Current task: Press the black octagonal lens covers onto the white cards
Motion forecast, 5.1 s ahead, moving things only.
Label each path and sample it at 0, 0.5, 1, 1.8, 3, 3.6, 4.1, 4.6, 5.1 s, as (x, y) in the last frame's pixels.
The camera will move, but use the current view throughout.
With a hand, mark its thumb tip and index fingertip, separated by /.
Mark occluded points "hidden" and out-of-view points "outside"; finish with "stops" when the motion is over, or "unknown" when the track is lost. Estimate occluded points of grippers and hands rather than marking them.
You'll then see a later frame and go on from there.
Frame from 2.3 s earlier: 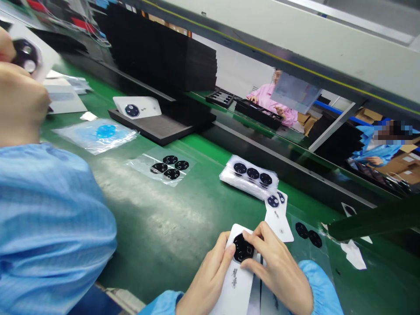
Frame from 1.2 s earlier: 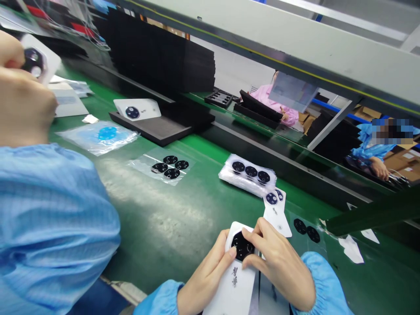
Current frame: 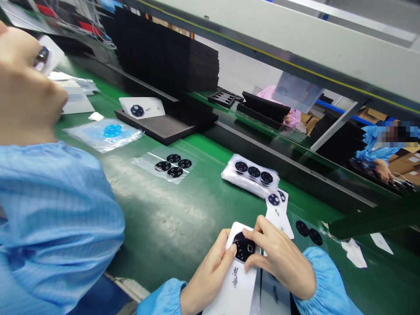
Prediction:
white card with black lettering: (236, 274) (237, 273) (238, 275) (241, 275) (246, 292) (253, 299) (248, 294) (248, 290) (254, 285)
black octagonal lens cover: (244, 247) (244, 244) (246, 246) (248, 245) (252, 263) (256, 269) (254, 264) (255, 258) (254, 251)
left hand: (238, 244)/(243, 240) (237, 242)/(242, 238) (239, 244)/(244, 244) (246, 253)/(248, 243) (258, 244)/(245, 255) (266, 248)/(248, 257) (266, 241)/(250, 252) (262, 235)/(247, 245) (258, 229)/(245, 241)
right hand: (246, 258)/(243, 240) (264, 233)/(259, 217) (254, 251)/(259, 258) (250, 255)/(252, 251) (264, 253)/(262, 263) (266, 251)/(271, 268) (268, 263)/(263, 262) (260, 268)/(259, 255) (268, 275)/(261, 270)

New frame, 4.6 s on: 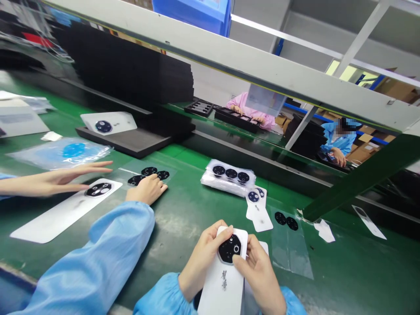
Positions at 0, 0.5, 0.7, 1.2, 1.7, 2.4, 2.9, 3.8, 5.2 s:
white card with black lettering: (224, 277) (229, 273) (234, 268) (237, 268) (239, 269) (238, 267) (237, 266) (235, 263) (234, 265)
black octagonal lens cover: (230, 249) (229, 243) (235, 236) (238, 237) (241, 237) (240, 237) (239, 237) (237, 236) (236, 242)
left hand: (235, 226)/(224, 240) (232, 222)/(222, 237) (236, 228)/(232, 234) (242, 245)/(240, 233) (238, 238)/(243, 235) (233, 233)/(234, 242) (233, 232)/(233, 242) (232, 230)/(233, 241) (233, 229)/(229, 242)
right hand: (234, 255)/(235, 246) (241, 259)/(237, 259) (241, 264)/(240, 259) (245, 262)/(244, 259) (248, 262)/(247, 259) (247, 264)/(245, 260) (245, 263)/(244, 260) stops

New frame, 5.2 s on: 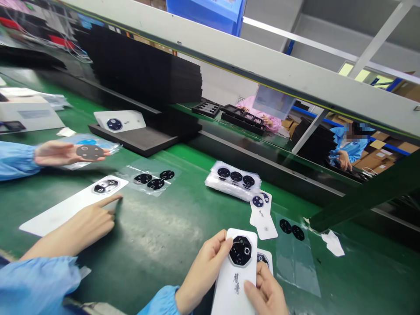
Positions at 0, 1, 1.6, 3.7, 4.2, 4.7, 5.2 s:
white card with black lettering: (237, 277) (234, 291) (242, 303) (309, 207) stops
black octagonal lens cover: (240, 251) (239, 259) (243, 261) (300, 193) stops
right hand: (249, 274)/(246, 273) (246, 262)/(244, 249) (251, 264)/(242, 244) (284, 220)/(284, 216) (288, 232)/(284, 220) stops

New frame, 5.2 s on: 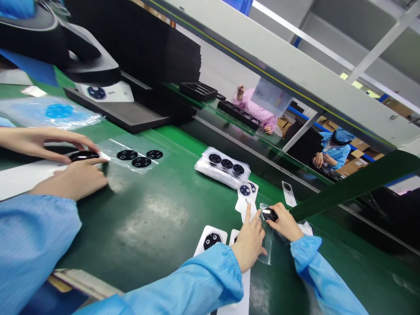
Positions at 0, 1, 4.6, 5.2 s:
white card with black lettering: (209, 249) (209, 249) (223, 198) (223, 200)
left hand: (268, 253)/(265, 229) (181, 267)/(189, 260) (223, 202)/(226, 200) (225, 194)/(226, 204)
right hand: (270, 220)/(267, 210) (239, 310)/(228, 286) unknown

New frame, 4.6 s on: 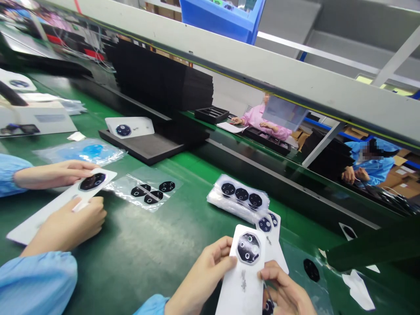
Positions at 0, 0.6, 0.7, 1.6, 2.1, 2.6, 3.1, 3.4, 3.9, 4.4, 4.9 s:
white card with black lettering: (243, 276) (243, 279) (244, 281) (253, 298) (253, 299) (254, 298) (253, 299) (258, 301) (262, 307) stops
black octagonal lens cover: hidden hidden (268, 308) (281, 258) (279, 256) (280, 257) (281, 258) (274, 265) (268, 273) stops
left hand: (243, 261)/(246, 254) (244, 249)/(247, 258) (245, 251)/(247, 259) (254, 266)/(256, 263) (253, 267)/(255, 262) (253, 268)/(256, 263) (251, 266)/(254, 262) (259, 267)/(259, 264) (263, 275)/(262, 269) stops

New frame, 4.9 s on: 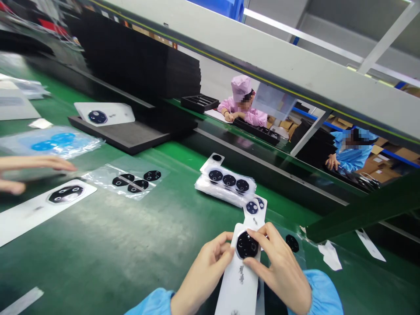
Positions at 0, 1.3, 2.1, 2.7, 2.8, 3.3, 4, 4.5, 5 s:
white card with black lettering: (241, 273) (215, 259) (213, 257) (213, 257) (212, 257) (213, 257) (214, 257) (214, 256) (215, 260)
black octagonal lens cover: (247, 245) (225, 234) (222, 233) (220, 232) (219, 232) (221, 232) stops
left hand: (242, 246)/(245, 242) (218, 227)/(222, 233) (215, 227)/(221, 230) (214, 226)/(220, 230) (213, 227)/(220, 230) (213, 228)/(220, 230) (213, 228)/(221, 231) (223, 237)/(221, 229) (222, 238)/(222, 231)
right hand: (252, 255)/(245, 235) (225, 248)/(225, 227) (218, 249)/(223, 225) (218, 242)/(222, 223) (225, 229)/(226, 217) (232, 228)/(232, 223) (228, 230)/(230, 230) (228, 229)/(230, 227) (229, 233)/(230, 233)

